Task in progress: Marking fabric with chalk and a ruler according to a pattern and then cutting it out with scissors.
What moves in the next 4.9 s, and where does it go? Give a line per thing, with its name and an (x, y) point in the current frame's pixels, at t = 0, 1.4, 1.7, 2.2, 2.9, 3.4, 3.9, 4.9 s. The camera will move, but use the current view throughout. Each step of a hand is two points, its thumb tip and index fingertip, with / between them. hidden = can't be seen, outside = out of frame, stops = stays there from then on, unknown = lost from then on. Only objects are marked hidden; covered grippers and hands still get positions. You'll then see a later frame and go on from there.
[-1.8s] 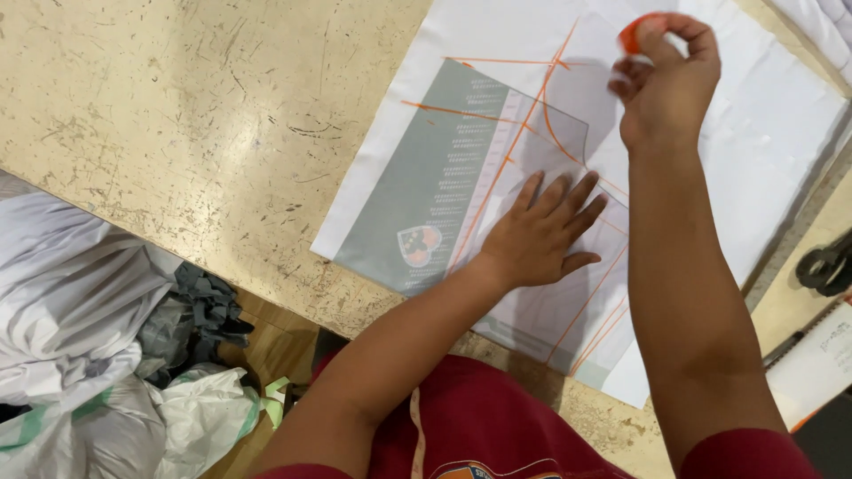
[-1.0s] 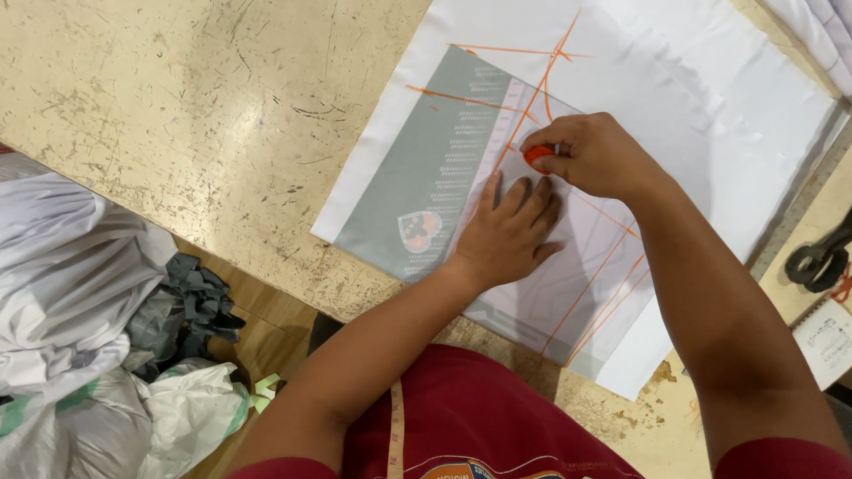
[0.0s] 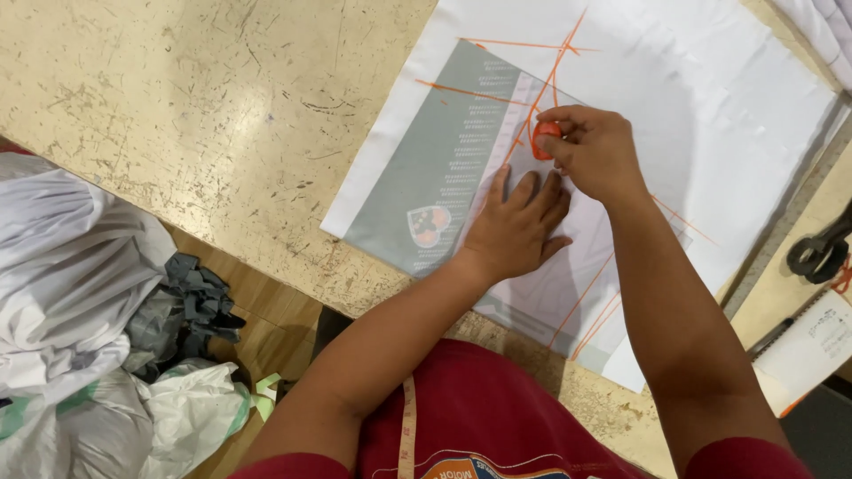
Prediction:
orange tailor's chalk: (546, 138) (646, 369) stops
large black scissors: (825, 249) (825, 249) (825, 249) (825, 249) (846, 221) (724, 354) (526, 462) (541, 387)
left hand: (569, 236)/(563, 189) outside outside outside (433, 246)/(405, 188) (469, 301)/(469, 251) (546, 388)/(568, 350) (548, 389)/(576, 361)
right hand: (544, 140)/(538, 125) outside outside outside (795, 252)/(826, 246) (679, 370)/(689, 378) outside (507, 413)/(513, 422)

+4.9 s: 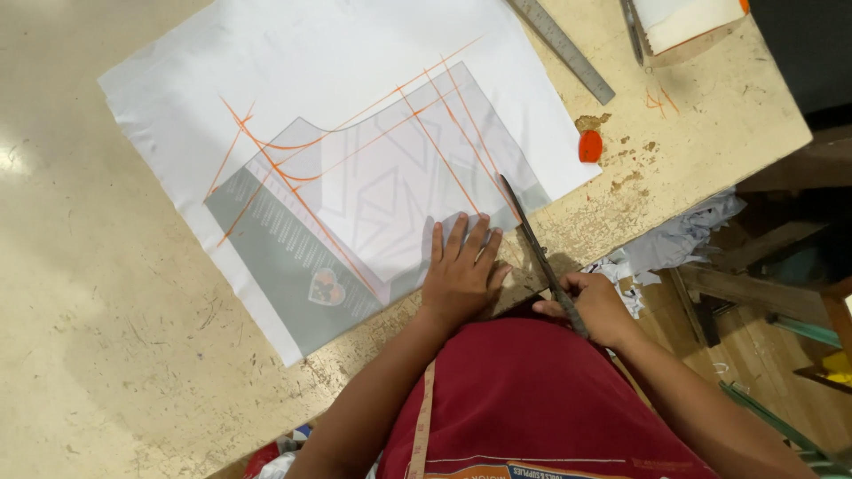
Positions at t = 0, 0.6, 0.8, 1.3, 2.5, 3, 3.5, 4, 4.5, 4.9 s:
large black scissors: (543, 259) (512, 208) (506, 205) (487, 176) (453, 110) (563, 228) (584, 131) (578, 27) (523, 4) (504, 16)
left hand: (514, 266)/(501, 230) (510, 264)/(498, 228) (508, 264)/(495, 230) (505, 262)/(494, 231) (506, 265)/(496, 234) (502, 267)/(491, 236) (510, 274)/(495, 235) (534, 229)/(507, 235) (530, 134)/(469, 109) (522, 129)/(460, 107)
right hand: (542, 306)/(558, 305) (505, 261)/(529, 266) (510, 263)/(532, 263) (491, 227)/(511, 225) (461, 159)/(478, 158) (589, 273)/(612, 276) (595, 155)/(630, 154) (627, 53)/(648, 27) (583, 12)/outside (569, 30)/outside

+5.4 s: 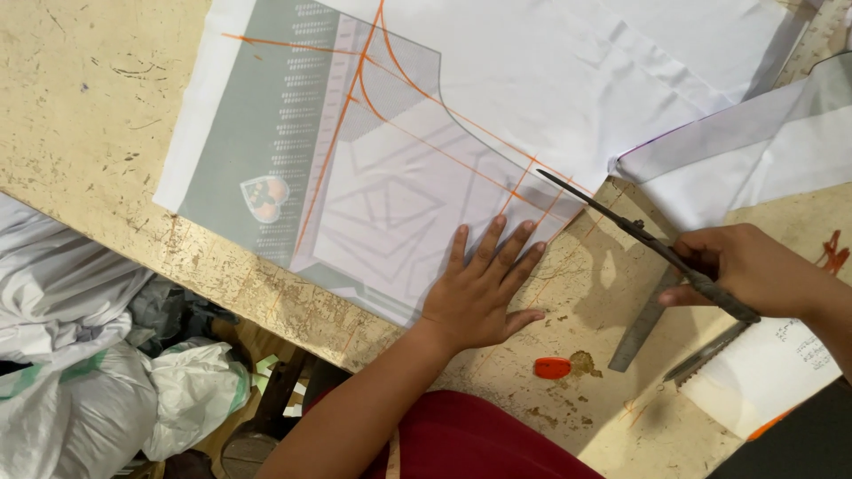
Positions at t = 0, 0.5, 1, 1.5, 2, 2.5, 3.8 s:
large black scissors: (650, 241) (641, 238) (632, 234) (587, 201) (570, 186) (535, 168) (454, 169)
left hand: (548, 315)/(543, 243) (549, 316)/(544, 244) (550, 316)/(543, 244) (549, 314)/(544, 242) (550, 315)/(545, 243) (550, 320)/(543, 243) (267, 141)/(251, 47)
right hand: (655, 305)/(703, 285) (648, 302)/(701, 279) (644, 295)/(691, 283) (594, 267)/(646, 245) (574, 258)/(622, 236) (548, 228)/(588, 222) (433, 221)/(469, 239)

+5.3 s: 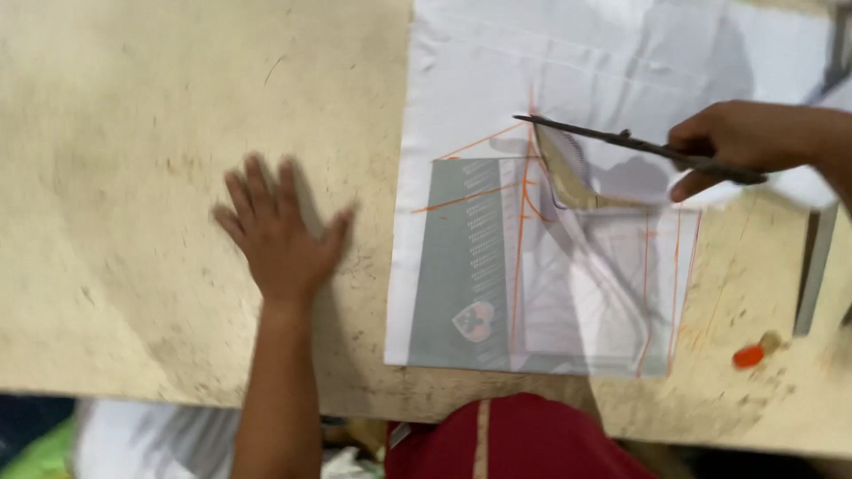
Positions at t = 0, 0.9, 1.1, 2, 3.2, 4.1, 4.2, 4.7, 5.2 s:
large black scissors: (636, 144) (592, 94) (596, 96) (512, 128) (492, 459) (402, 421) (399, 417) (403, 396) (406, 359)
grey printed fabric panel with chalk lines: (546, 273) (546, 273) (546, 273) (546, 273) (546, 273) (542, 285) (540, 287) (540, 290) (535, 283)
left hand: (351, 206)/(281, 159) (342, 191)/(292, 149) (341, 191)/(292, 149) (333, 189)/(291, 149) (409, 286)/(408, 236) (376, 381)/(378, 372) (374, 385)/(377, 375) (373, 396)/(374, 391) (377, 377)/(367, 381)
right hand: (674, 203)/(703, 175) (659, 111)/(664, 79) (663, 119)/(670, 77) (568, 159)/(584, 108) outside (367, 467)/(383, 460) (364, 463)/(382, 456) (369, 443)/(386, 441) (371, 411)/(391, 412)

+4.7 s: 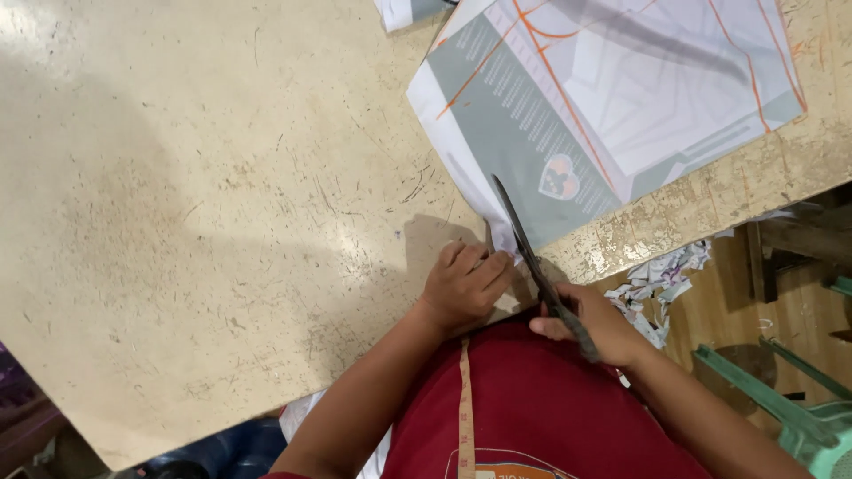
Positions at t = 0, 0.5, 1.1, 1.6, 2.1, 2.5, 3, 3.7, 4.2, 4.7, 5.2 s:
large black scissors: (538, 273) (521, 238) (501, 196) (482, 162) (472, 146) (592, 245) (699, 306) (833, 198) outside (821, 192) (802, 191)
grey printed fabric panel with chalk lines: (615, 90) (607, 96) (610, 92) (611, 91) (610, 91) (610, 91) (617, 90) (579, 118) (585, 116) (566, 120) (557, 121)
narrow white fabric strip: (466, 173) (470, 180) (470, 176) (471, 181) (470, 183) (440, 176) outside stops
left hand: (509, 265)/(508, 267) (504, 259)/(497, 269) (507, 266)/(497, 272) (508, 267)/(501, 271) (508, 264)/(499, 269) (418, 200)/(434, 194) (604, 162)/(569, 83) (602, 219)/(572, 159) (771, 148)/(763, 148) (765, 147)/(763, 145) (761, 146)/(756, 146)
right hand: (530, 325)/(545, 319) (516, 295)/(535, 291) (497, 250)/(516, 250) (487, 225)/(504, 226) (475, 208)/(493, 204) (593, 306)/(609, 302) (677, 354)/(679, 354) (827, 256)/(833, 246) outside (845, 252)/outside (817, 250)/(840, 231)

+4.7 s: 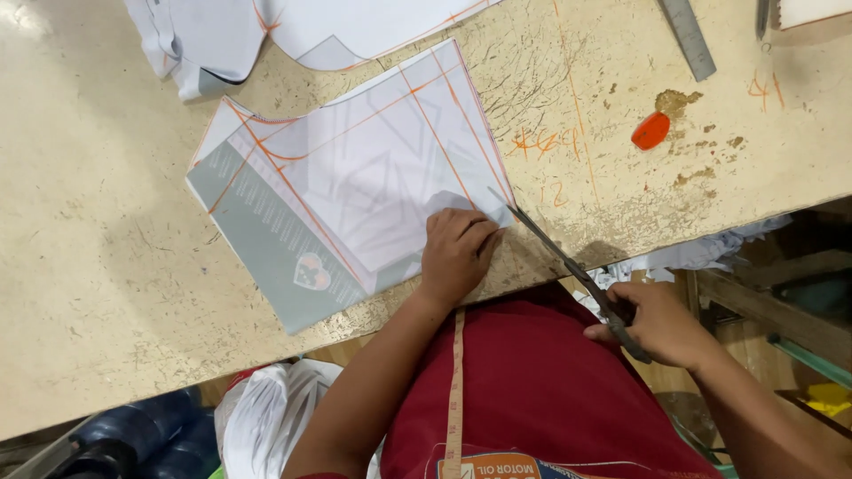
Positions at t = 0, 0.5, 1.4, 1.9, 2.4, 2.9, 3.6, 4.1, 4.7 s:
large black scissors: (578, 271) (560, 269) (549, 260) (551, 263) (522, 218) (522, 217) (502, 161) (581, 92) (555, 44)
grey printed fabric panel with chalk lines: (349, 182) (348, 182) (349, 181) (349, 181) (346, 184) (348, 188) (356, 190) (360, 201) (367, 204)
left hand: (501, 229)/(494, 227) (499, 228)/(494, 227) (502, 227)/(493, 225) (502, 226)/(495, 225) (504, 230)/(494, 227) (501, 244)/(495, 229) (500, 260)/(486, 235) (471, 232)/(481, 229) (482, 238)/(481, 233)
right hand: (583, 332)/(619, 325) (556, 327)/(588, 311) (540, 323)/(576, 315) (545, 321)/(577, 320) (507, 275)/(543, 268) (506, 271)/(538, 266) (484, 219)/(516, 217) (614, 135)/(630, 119) (624, 56)/(625, 16)

